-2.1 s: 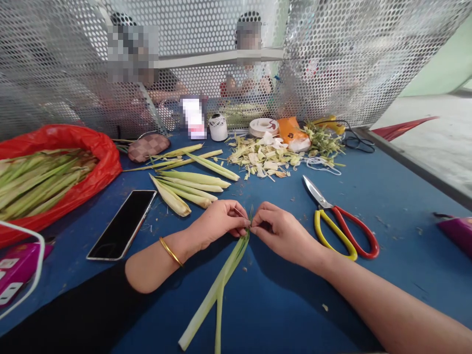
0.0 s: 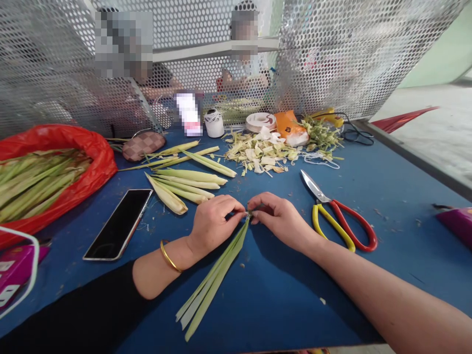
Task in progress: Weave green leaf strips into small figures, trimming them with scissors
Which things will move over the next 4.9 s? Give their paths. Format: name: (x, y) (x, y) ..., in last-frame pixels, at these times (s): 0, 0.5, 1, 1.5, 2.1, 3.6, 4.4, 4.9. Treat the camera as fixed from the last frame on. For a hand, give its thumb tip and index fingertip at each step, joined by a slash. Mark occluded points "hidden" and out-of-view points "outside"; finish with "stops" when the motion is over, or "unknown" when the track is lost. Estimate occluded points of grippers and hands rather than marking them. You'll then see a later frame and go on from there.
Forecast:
left hand: (243, 211)/(243, 216) (245, 212)/(244, 217) (238, 206)/(236, 212) (235, 208)/(234, 214) (243, 205)/(241, 212) (248, 219)/(249, 226) (247, 211)/(245, 213) (248, 217)/(246, 212)
right hand: (254, 213)/(249, 214) (252, 214)/(250, 219) (262, 220)/(260, 224) (258, 230)/(254, 234) (258, 225)/(255, 232) (248, 209)/(250, 215) (251, 213)/(251, 220) (252, 209)/(247, 207)

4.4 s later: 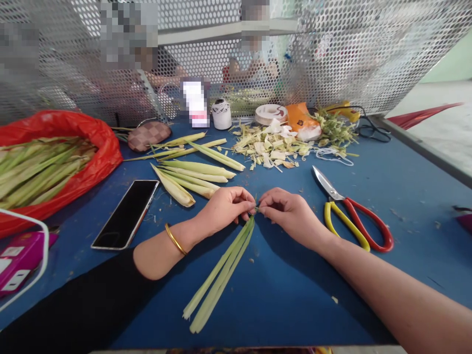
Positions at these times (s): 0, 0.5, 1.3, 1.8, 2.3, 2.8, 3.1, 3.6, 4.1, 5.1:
left hand: (257, 206)/(254, 207) (257, 211)/(255, 207) (249, 205)/(254, 206) (248, 204)/(245, 209) (244, 201)/(248, 202) (251, 203)/(252, 206) (243, 195)/(242, 200) (248, 190)/(247, 198) (244, 187)/(241, 194) (256, 197)/(253, 197)
right hand: (261, 208)/(261, 215) (262, 203)/(257, 202) (266, 211)/(252, 201) (263, 211)/(250, 201) (263, 208)/(253, 200) (262, 205)/(262, 213) (264, 212)/(268, 221) (257, 217)/(261, 225) (257, 214)/(261, 222) (255, 208)/(261, 218)

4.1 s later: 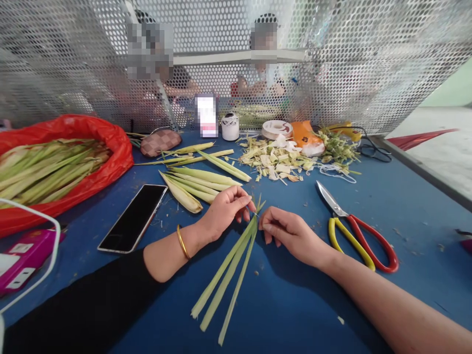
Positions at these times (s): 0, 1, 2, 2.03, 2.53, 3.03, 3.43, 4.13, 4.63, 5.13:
bundle of green leaf strips: (230, 270) (235, 276) (224, 263) (223, 263) (214, 266) (208, 255) (209, 249) (212, 246) stops
scissors with red and yellow handles: (353, 227) (353, 227) (353, 227) (353, 227) (353, 227) (345, 224) (335, 273) (303, 309) (292, 315) (289, 313)
left hand: (253, 198)/(249, 204) (265, 208)/(261, 208) (272, 213)/(258, 213) (272, 213)/(258, 213) (259, 209)/(241, 213) (247, 203)/(233, 204) (241, 196)/(230, 200) (241, 199)/(234, 201) (238, 203)/(235, 201) (233, 205)/(234, 202)
right hand: (264, 225)/(268, 233) (263, 219)/(268, 229) (265, 227)/(260, 228) (265, 227)/(260, 228) (275, 239)/(265, 233) (347, 231)/(345, 214) (341, 260)/(307, 254) (317, 248)/(261, 270) (300, 255)/(257, 269) (294, 257)/(255, 268)

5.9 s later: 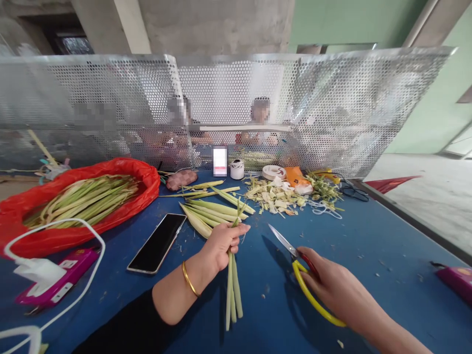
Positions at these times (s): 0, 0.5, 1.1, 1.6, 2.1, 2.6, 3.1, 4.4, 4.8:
bundle of green leaf strips: (232, 272) (240, 278) (238, 264) (239, 258) (267, 269) (269, 273) (265, 259) (230, 258) (234, 256)
left hand: (254, 227)/(243, 228) (261, 233)/(251, 235) (245, 216)/(249, 227) (244, 216)/(254, 218) (248, 221)/(251, 224) (260, 248)/(263, 230) (248, 235)/(253, 226) (243, 227)/(251, 228) (241, 225)/(248, 225)
right hand: (296, 270)/(293, 256) (259, 239)/(256, 238) (271, 185)/(272, 182) (273, 199)/(271, 201) (259, 235)/(263, 249) (258, 246)/(258, 257) (263, 245)/(255, 243) (246, 265)/(253, 276) (266, 240)/(272, 257)

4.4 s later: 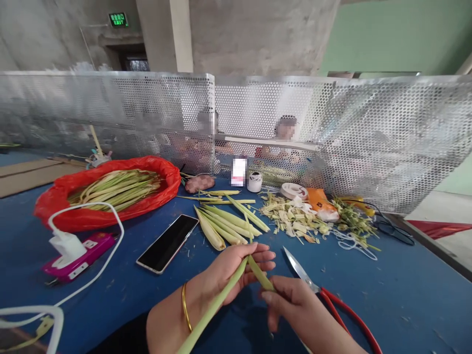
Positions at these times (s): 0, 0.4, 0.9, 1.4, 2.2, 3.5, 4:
bundle of green leaf strips: (240, 275) (244, 274) (251, 289) (289, 288) (243, 290) (254, 278) (269, 278)
left hand: (258, 243)/(266, 246) (255, 240)/(263, 242) (256, 241)/(266, 244) (250, 233)/(257, 237) (250, 244)/(254, 243) (254, 242)/(263, 246) (285, 259)/(291, 280)
right hand: (257, 289)/(263, 304) (281, 264)/(287, 286) (240, 304)/(251, 322) (281, 274)/(272, 260) (262, 307)/(256, 300) (310, 317)/(299, 335) (311, 205)/(307, 225)

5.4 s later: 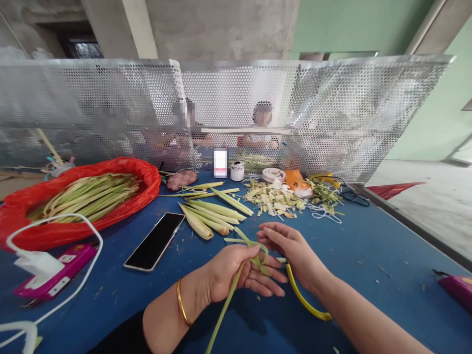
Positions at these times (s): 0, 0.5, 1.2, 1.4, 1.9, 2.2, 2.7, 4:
bundle of green leaf strips: (250, 261) (250, 254) (244, 247) (247, 251) (257, 262) (259, 248) (260, 251) (259, 263)
left hand: (262, 244)/(283, 269) (265, 245)/(279, 265) (244, 227)/(257, 227) (242, 226)/(256, 227) (251, 228)/(273, 243) (261, 267)/(276, 242) (251, 225)/(265, 234) (282, 273)/(285, 283)
right hand: (261, 230)/(259, 232) (262, 235)/(261, 228) (239, 258)/(245, 268) (247, 259)/(253, 271) (256, 246)/(254, 250) (268, 237)/(273, 239) (266, 259)/(268, 261) (249, 240)/(254, 254)

